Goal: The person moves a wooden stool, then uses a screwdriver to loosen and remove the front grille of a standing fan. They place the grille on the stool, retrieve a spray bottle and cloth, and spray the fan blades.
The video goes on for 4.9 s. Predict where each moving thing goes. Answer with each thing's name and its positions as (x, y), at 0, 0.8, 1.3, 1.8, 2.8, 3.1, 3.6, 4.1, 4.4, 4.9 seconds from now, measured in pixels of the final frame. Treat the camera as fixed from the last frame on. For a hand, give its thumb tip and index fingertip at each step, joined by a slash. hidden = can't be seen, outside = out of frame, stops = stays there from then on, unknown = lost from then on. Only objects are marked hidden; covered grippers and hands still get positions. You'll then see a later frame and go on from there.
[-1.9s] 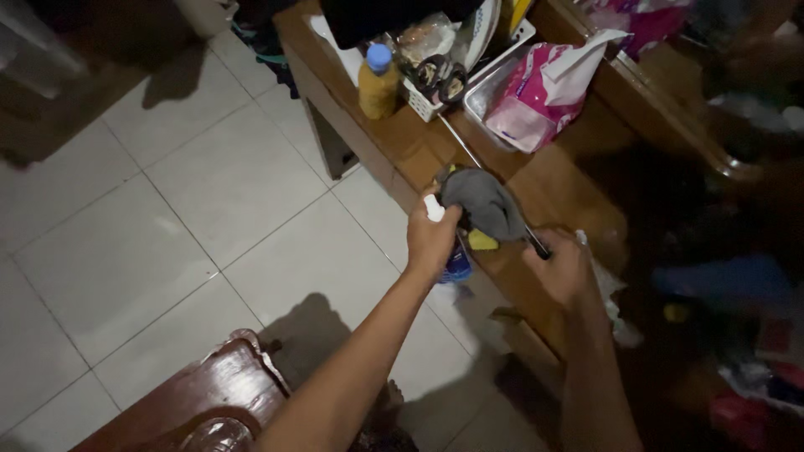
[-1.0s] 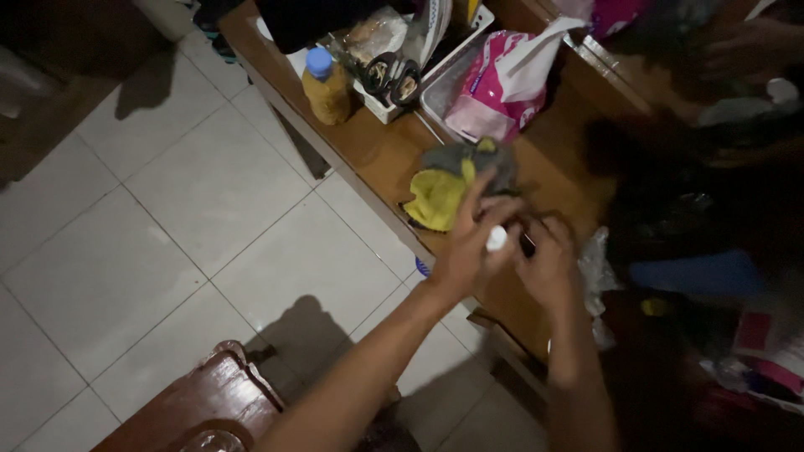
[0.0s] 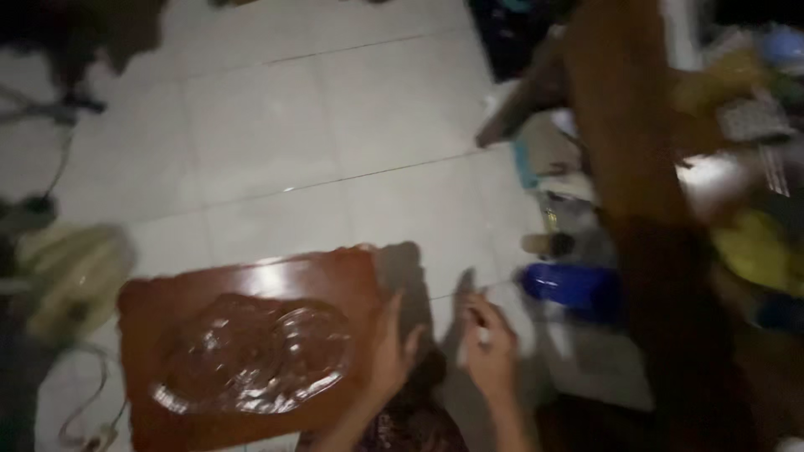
carved wooden stool: (251, 352) (272, 346) (251, 331) (298, 222) (444, 33) (453, 21) (459, 8) outside (465, 4) outside
left hand: (420, 325)/(397, 292) (285, 419)/(293, 444) (264, 407)/(266, 406) (287, 284)/(269, 298) (386, 29)/(361, 36) (397, 15)/(372, 25) (404, 5)/(379, 8) outside (414, 14)/(386, 3) (362, 20)/(336, 44)
right hand: (470, 317)/(474, 298) (286, 281)/(302, 253) (298, 266)/(319, 264) (382, 169)/(402, 168) (518, 50)/(527, 75) (523, 39)/(532, 62) (529, 33)/(529, 42) (534, 10)/(533, 26) (539, 21)/(539, 41) outside

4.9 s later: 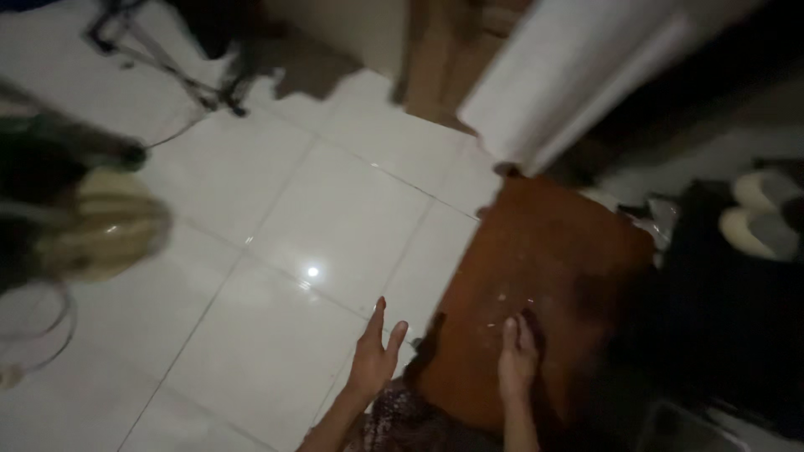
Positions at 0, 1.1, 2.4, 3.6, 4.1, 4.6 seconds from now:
white standing fan with green rim: (75, 220) (75, 220) (75, 220) outside outside outside
left hand: (403, 322)/(378, 297) outside outside outside outside outside
right hand: (511, 322)/(518, 316) (83, 447)/(105, 400) outside outside outside outside

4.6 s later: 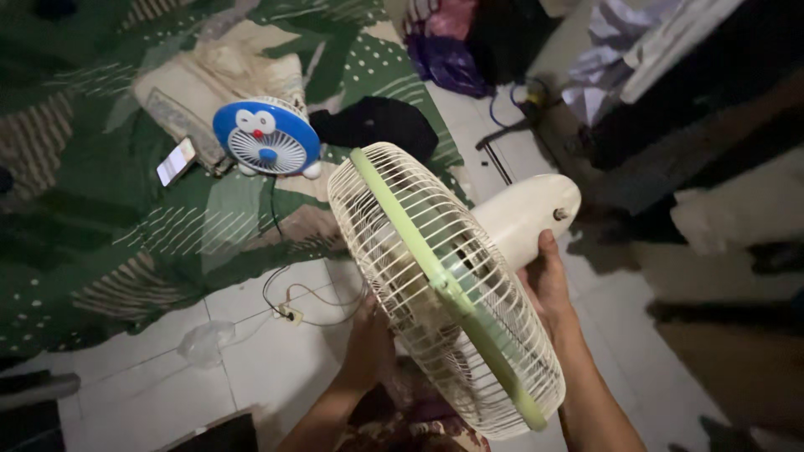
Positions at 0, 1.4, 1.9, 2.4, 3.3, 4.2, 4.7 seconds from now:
white standing fan with green rim: (452, 282) outside outside outside outside outside outside
left hand: (385, 300)/(397, 294) outside outside outside outside outside outside
right hand: (548, 236)/(515, 224) outside outside outside outside outside outside

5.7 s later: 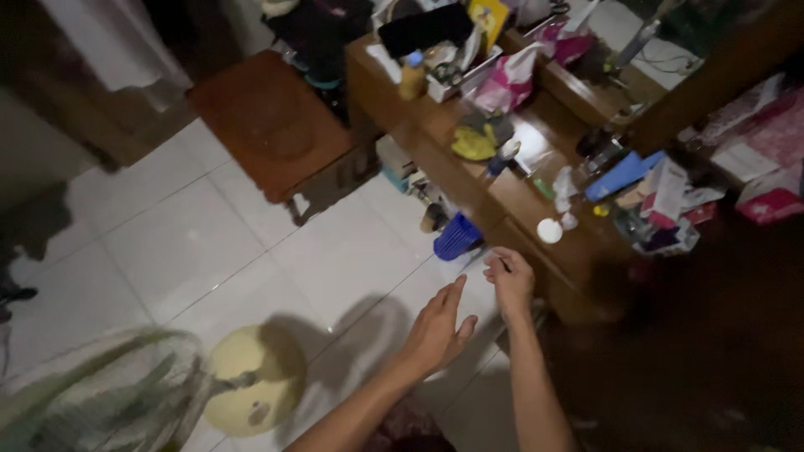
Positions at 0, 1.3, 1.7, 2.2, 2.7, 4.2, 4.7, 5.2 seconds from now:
white standing fan with green rim: (107, 395) (107, 395) (107, 395) (107, 395) (107, 395) outside outside outside
long green-handled screwdriver: (540, 186) (549, 153) (600, 146) (475, 268) (419, 386) outside outside outside
left hand: (472, 319)/(460, 275) (473, 274)/(465, 239) (476, 266)/(464, 229) (463, 308)/(464, 282) (416, 430)/(426, 425) outside outside outside
right hand: (493, 259)/(494, 250) (565, 172)/(569, 160) (608, 186)/(616, 170) (488, 359)/(480, 348) outside/(394, 438) outside outside outside

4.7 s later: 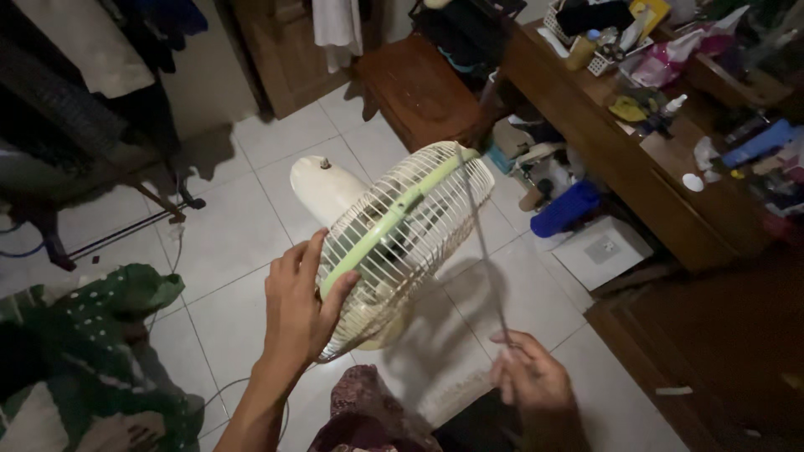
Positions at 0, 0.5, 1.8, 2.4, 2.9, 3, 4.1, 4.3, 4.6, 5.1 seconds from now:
white standing fan with green rim: (392, 239) (420, 260) (453, 276) (486, 277) (491, 276) (487, 280) (441, 228) (426, 220) (419, 214) (380, 224)
long green-handled screwdriver: (496, 295) (496, 356) (490, 392) (517, 423) (523, 421) (519, 421) (526, 309) (535, 285) (544, 230) (509, 176)
left hand: (355, 277)/(324, 233) (404, 320)/(353, 262) (424, 287)/(434, 258) (513, 228)/(555, 224) (523, 240)/(554, 226) (518, 245)/(547, 232) (361, 259)/(370, 206) (363, 274)/(350, 218) (367, 278)/(336, 237) (374, 284)/(337, 265)
right hand: (506, 351)/(492, 340) (489, 442)/(476, 428) outside outside outside outside (553, 417)/(550, 395) (579, 363)/(567, 339) (590, 282)/(589, 271) (562, 188)/(548, 184)

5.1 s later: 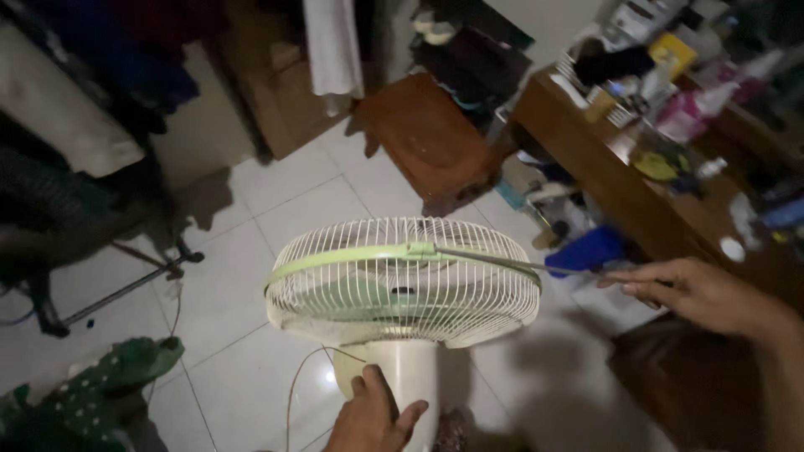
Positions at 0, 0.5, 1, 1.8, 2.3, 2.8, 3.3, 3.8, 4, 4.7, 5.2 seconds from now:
white standing fan with green rim: (402, 291) (387, 280) (406, 237) (406, 251) (399, 251) (399, 252) (399, 256) stops
long green-handled screwdriver: (559, 270) (511, 202) (491, 188) (506, 191) (499, 188) (500, 185) (503, 189) (500, 188) (496, 180) stops
left hand: (421, 405)/(375, 379) (439, 376)/(394, 380) (395, 215)/(380, 177) (387, 218)/(375, 188) (371, 223)/(365, 206) (376, 222)/(367, 205) stops
right hand: (626, 290)/(605, 279) (564, 193)/(550, 197) (543, 178)/(529, 181) (587, 168)/(590, 175) (575, 154)/(588, 171) (585, 163)/(577, 156) (583, 166)/(576, 163) (576, 173)/(569, 160) (576, 166)/(570, 145) stops

